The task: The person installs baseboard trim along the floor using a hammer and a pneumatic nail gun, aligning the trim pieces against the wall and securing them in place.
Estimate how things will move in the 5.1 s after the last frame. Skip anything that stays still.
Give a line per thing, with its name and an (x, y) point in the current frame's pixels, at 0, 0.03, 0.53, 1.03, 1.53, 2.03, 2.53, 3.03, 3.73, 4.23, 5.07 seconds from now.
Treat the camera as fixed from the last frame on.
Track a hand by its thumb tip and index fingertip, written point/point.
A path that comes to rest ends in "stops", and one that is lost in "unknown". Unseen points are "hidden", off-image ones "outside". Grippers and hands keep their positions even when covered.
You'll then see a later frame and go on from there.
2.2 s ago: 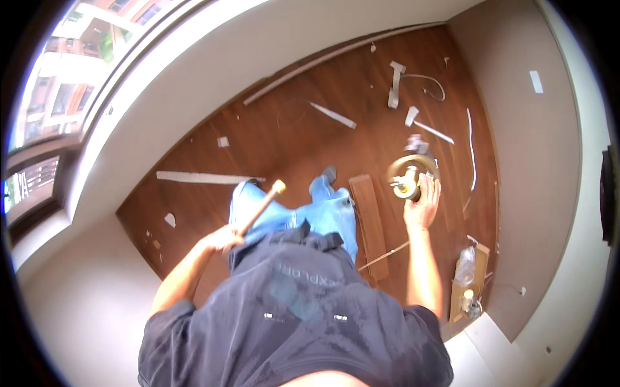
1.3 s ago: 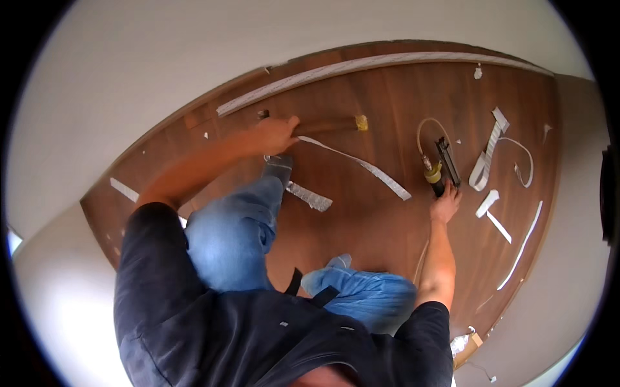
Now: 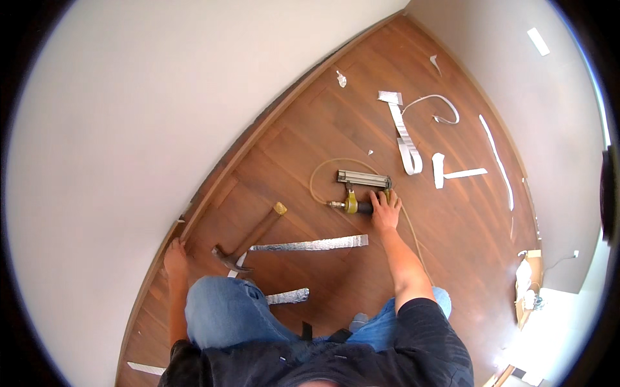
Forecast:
claw hammer with wooden handle: (248, 241) (248, 241) (248, 241) (248, 241) (255, 231) (223, 230) (144, 315) (392, 360) (492, 353) (497, 332) (551, 152)
yellow-green pneumatic nail gun: (363, 192) (365, 191) (365, 189) (364, 187) (357, 188) (357, 188) (449, 305) outside hidden hidden (595, 268)
thin yellow air hose: (411, 227) (411, 227) (411, 227) (411, 227) (411, 227) (449, 285) (493, 337) (495, 383) outside hidden hidden
long wooden trim strip: (263, 126) (266, 124) (144, 228) (274, 72) stops
left hand: (183, 244)/(178, 239) (183, 243)/(178, 239) (172, 240)/(167, 242) (186, 252)/(183, 260) (242, 256)/(233, 245) (210, 256)/(202, 249) (141, 342)/(136, 337) outside/(313, 363) outside/(447, 381) (482, 376)/(460, 360) (555, 171)/(550, 172)
right hand: (377, 211)/(373, 193) (378, 210)/(373, 192) (382, 206)/(378, 188) (381, 201)/(376, 186) (372, 201)/(368, 186) (368, 201)/(365, 189) (440, 334)/(443, 320) outside unknown

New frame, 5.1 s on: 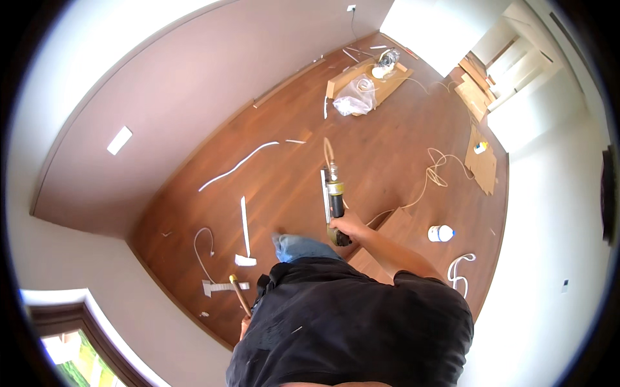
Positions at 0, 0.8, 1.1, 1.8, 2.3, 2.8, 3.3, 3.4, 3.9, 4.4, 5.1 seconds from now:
claw hammer with wooden handle: (242, 299) (196, 240) (181, 227) (208, 178) (231, 155) (303, 93) (352, 84) (355, 88) (381, 67) (410, 81) (415, 115)
yellow-green pneumatic nail gun: (334, 203) (297, 187) (304, 201) (325, 194) (362, 185) (393, 173) (432, 145) (436, 138) (448, 119) (455, 115) (428, 82)
thin yellow air hose: (426, 179) (364, 154) (352, 150) (374, 140) (390, 134) (414, 123) (442, 117) (445, 113) (453, 103) (448, 102) (408, 88)
left hand: (253, 311)/(254, 314) (203, 261)/(203, 266) (180, 243)/(179, 247) (210, 190)/(207, 195) (226, 165)/(222, 168) (297, 96)/(293, 97) (353, 89)/(351, 91) (353, 90)/(351, 91) (381, 69)/(377, 71) (414, 84)/(411, 86) (425, 116)/(423, 122)
right hand: (331, 224)/(332, 216) (300, 199)/(302, 194) (294, 215)/(300, 213) (317, 208)/(319, 208) (346, 186)/(344, 190) (377, 159)/(377, 165) (419, 139)/(420, 143) (424, 133)/(424, 137) (440, 116)/(437, 118) (453, 116)/(453, 119) (433, 87)/(432, 86)

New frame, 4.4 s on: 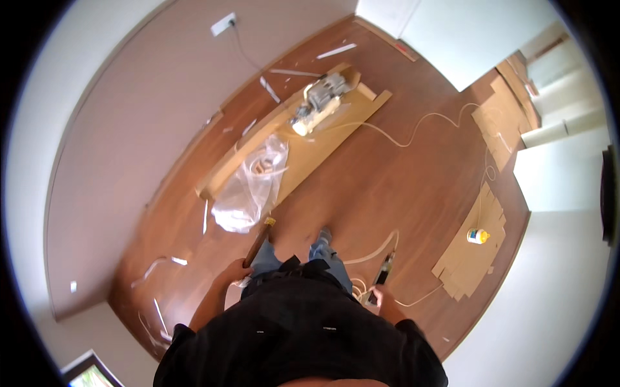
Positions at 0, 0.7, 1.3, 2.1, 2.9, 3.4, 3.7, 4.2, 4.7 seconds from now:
claw hammer with wooden handle: (255, 249) (237, 324) (211, 353) (156, 364) (106, 340) (91, 336) (95, 335) (101, 296) (121, 333)
yellow-green pneumatic nail gun: (382, 278) (323, 225) (202, 263) (119, 282) (122, 284) (122, 324) (133, 316) (164, 287) (166, 286)
thin yellow air hose: (380, 250) (271, 242) (185, 286) (135, 309) (104, 279) (92, 318) (103, 306) (143, 286) (144, 280)
left hand: (251, 269)/(247, 267) (260, 323)/(262, 323) (236, 347)/(237, 346) (171, 357)/(174, 355) (122, 351)/(123, 350) (98, 346)/(99, 346) (97, 344)/(99, 344) (104, 300)/(102, 297) (126, 336)/(124, 336)
right hand: (367, 288)/(371, 285) (329, 241)/(332, 234) (230, 265)/(232, 261) (124, 285)/(122, 282) (126, 294)/(128, 292) (122, 326)/(123, 325) (134, 322)/(135, 319) (167, 297)/(167, 291) (167, 293)/(169, 289)

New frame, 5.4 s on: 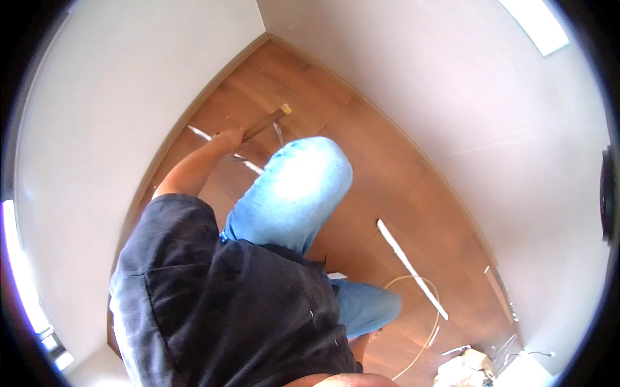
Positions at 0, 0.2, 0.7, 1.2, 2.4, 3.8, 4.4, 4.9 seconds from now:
claw hammer with wooden handle: (253, 131) (286, 122) (298, 130) stops
long wooden trim strip: (174, 134) (174, 134) (174, 134) (188, 116) (233, 89) stops
long wooden trim strip: (407, 140) (407, 140) (373, 122) (366, 113) (356, 105) (363, 116) (389, 133) (374, 125)
left hand: (244, 145)/(241, 134) (278, 137)/(274, 127) (292, 146)/(289, 137) (267, 61)/(265, 51) (291, 54)/(279, 57) (311, 71)/(311, 77) (345, 92)/(340, 98) (304, 105)/(295, 105)
right hand: (377, 324)/(384, 330) (395, 316)/(404, 321) (406, 170)/(417, 158) (399, 161)/(413, 148) (403, 153)/(408, 150) (421, 168)/(416, 169) (420, 163)/(417, 168) (413, 156)/(407, 161)

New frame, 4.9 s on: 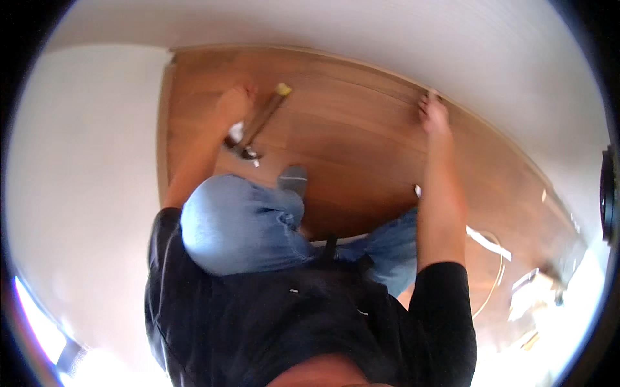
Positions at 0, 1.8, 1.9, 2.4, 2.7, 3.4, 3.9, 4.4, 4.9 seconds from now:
claw hammer with wooden handle: (260, 121) (419, 168) (414, 171) (444, 202) (491, 179) (484, 123) (477, 151) (467, 146) (465, 162)
long wooden trim strip: (363, 66) (466, 146) (466, 146) (466, 146) (445, 99) (436, 92) (438, 92) (444, 93) (450, 95)
right hand: (431, 89)/(425, 94) (417, 175)/(424, 172) (409, 179)/(416, 175) (457, 206)/(465, 203) (502, 191)/(502, 185) (490, 109)/(488, 114) (468, 142)/(481, 138) (448, 142)/(456, 136) (449, 154)/(460, 149)

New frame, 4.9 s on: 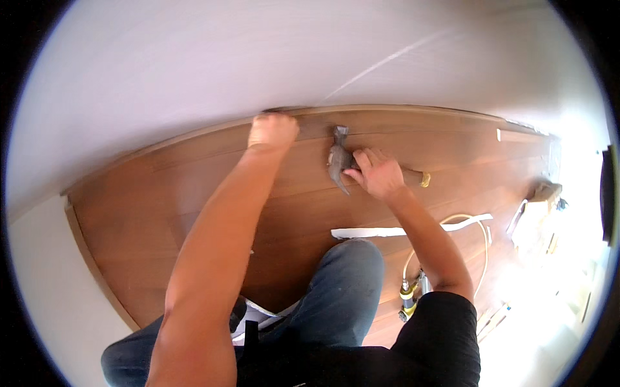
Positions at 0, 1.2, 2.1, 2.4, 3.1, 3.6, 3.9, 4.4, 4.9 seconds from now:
claw hammer with wooden handle: (373, 169) (396, 179) stops
yellow-green pneumatic nail gun: (414, 296) (415, 292) (417, 285) (430, 285) (338, 164) (344, 163) (342, 162) (341, 160) (342, 155)
thin yellow air hose: (485, 237) (485, 237) (480, 234) (476, 270) (472, 240) (479, 222) (482, 226) (479, 223) (486, 177)
long wooden trim strip: (295, 111) (319, 111) (289, 111) (291, 112) (288, 113) (290, 113) (291, 114) (292, 111) (253, 119)
left hand: (283, 132)/(280, 133) (269, 124)/(265, 126) (288, 130)/(288, 127) (292, 128)/(289, 122) (292, 131)/(290, 132) (296, 131)/(293, 133) (293, 132)/(289, 134) (292, 130)/(289, 133) (267, 149)/(264, 148)
right hand: (347, 172)/(358, 157) (406, 310)/(422, 305) (403, 300)/(425, 294) (413, 286)/(427, 275) (320, 174)/(329, 146) (320, 173)/(329, 151) (319, 173)/(327, 151) (319, 173)/(324, 154) (325, 161)/(336, 138)

